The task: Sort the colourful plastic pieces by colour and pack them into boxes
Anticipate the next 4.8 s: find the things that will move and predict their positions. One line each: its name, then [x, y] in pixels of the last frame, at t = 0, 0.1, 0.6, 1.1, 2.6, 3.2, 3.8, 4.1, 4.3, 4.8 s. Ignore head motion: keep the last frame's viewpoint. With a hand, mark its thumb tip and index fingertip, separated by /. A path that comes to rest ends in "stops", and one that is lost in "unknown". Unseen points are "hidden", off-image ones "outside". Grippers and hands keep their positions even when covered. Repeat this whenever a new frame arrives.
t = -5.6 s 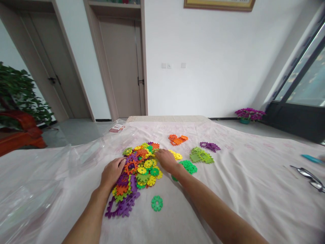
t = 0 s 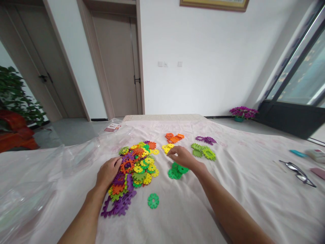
yellow snowflake disc: hidden [150, 160] [149, 159] [154, 156] [179, 147] [179, 147] [179, 147] hidden hidden hidden
yellow snowflake disc: [152, 168] [152, 168] [152, 168] [152, 168] [152, 168] [152, 168] [156, 164] [169, 149] [171, 150] hidden
right hand: [171, 157]/[168, 157] [164, 159]/[159, 157] [151, 164]/[147, 162] [158, 158]/[154, 154] [164, 152]/[158, 150] [159, 168]/[156, 164] [159, 162]/[157, 165] [172, 150]/[171, 154] [181, 148]/[180, 146] [168, 157]/[165, 156]

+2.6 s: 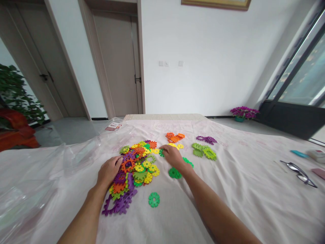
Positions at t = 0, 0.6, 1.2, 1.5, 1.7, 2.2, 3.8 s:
yellow snowflake disc: [153, 168] [153, 168] [157, 164] [170, 149] [172, 149] hidden hidden
right hand: [165, 152]/[159, 150] [160, 167]/[157, 163] [160, 162]/[158, 165] [173, 149]/[172, 153] [182, 147]/[180, 145] [169, 156]/[166, 156] [179, 144]/[178, 148]

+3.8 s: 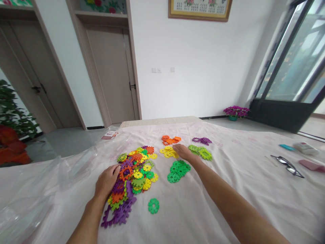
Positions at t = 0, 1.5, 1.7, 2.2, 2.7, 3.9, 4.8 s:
yellow snowflake disc: [147, 167] [147, 167] [148, 168] [171, 152] [171, 152] hidden hidden
green snowflake disc: [150, 175] [150, 175] [150, 175] [150, 175] [150, 174] [177, 167] hidden
right hand: [175, 147]/[175, 152] [149, 175]/[144, 172] [149, 174]/[147, 173] [173, 153]/[169, 149] [151, 176]/[148, 170] [176, 156]/[174, 158] [154, 204]/[153, 195]

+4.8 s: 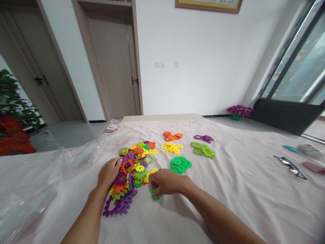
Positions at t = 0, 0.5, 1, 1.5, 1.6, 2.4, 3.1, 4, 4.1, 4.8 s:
green snowflake disc: [156, 194] [176, 167] hidden hidden hidden hidden hidden hidden hidden hidden
yellow snowflake disc: [154, 171] [154, 171] [155, 171] [165, 156] [171, 148] [171, 149] hidden hidden hidden hidden
lime green square frame piece: [150, 159] [150, 159] [150, 159] [150, 159] [150, 159] [150, 159] [150, 157] [161, 150] [169, 146] [202, 148]
right hand: [155, 197]/[154, 189] [173, 161]/[172, 161] [155, 178]/[155, 169] [169, 156]/[166, 152] [173, 152]/[169, 146] [129, 205]/[124, 194] [145, 176]/[146, 161] [163, 154]/[165, 146] [169, 150]/[171, 142] [176, 151]/[174, 148]

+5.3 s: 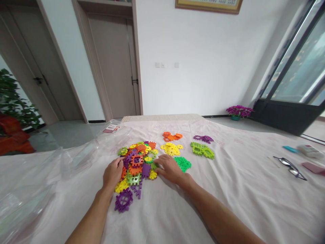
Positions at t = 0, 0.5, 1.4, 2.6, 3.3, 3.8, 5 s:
lime green toothed piece: [154, 165] [154, 164] [188, 144] [198, 147] hidden hidden hidden
green snowflake disc: hidden hidden [153, 164] hidden [176, 159] hidden hidden
solid purple square piece: [146, 170] [146, 170] [146, 170] [146, 170] [146, 170] [146, 170] [200, 137]
right hand: [156, 171]/[154, 164] [155, 171]/[152, 159] [188, 148]/[190, 141] unknown

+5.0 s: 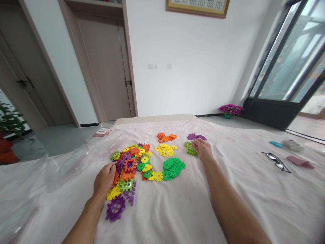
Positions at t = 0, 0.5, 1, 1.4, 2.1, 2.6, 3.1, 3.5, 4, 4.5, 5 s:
yellow snowflake disc: [147, 167] [147, 167] [146, 167] [152, 160] [164, 149] hidden hidden hidden hidden hidden hidden
green snowflake disc: [147, 174] [147, 174] [147, 174] [147, 174] [147, 174] [145, 174] [170, 165] hidden hidden hidden hidden
pair of yellow snowflake discs: [156, 176] [156, 176] [156, 176] [156, 176] [156, 176] [156, 176] [156, 176] [156, 176] [155, 173] [169, 151] [167, 152]
right hand: [192, 140]/[195, 139] [169, 150]/[167, 149] [150, 169]/[147, 169] [155, 160]/[155, 162] [146, 183]/[145, 171] [146, 176]/[146, 178] [169, 157]/[165, 158] [154, 174]/[159, 170] [154, 176]/[159, 172] [170, 150]/[171, 145] [144, 183]/[148, 171]

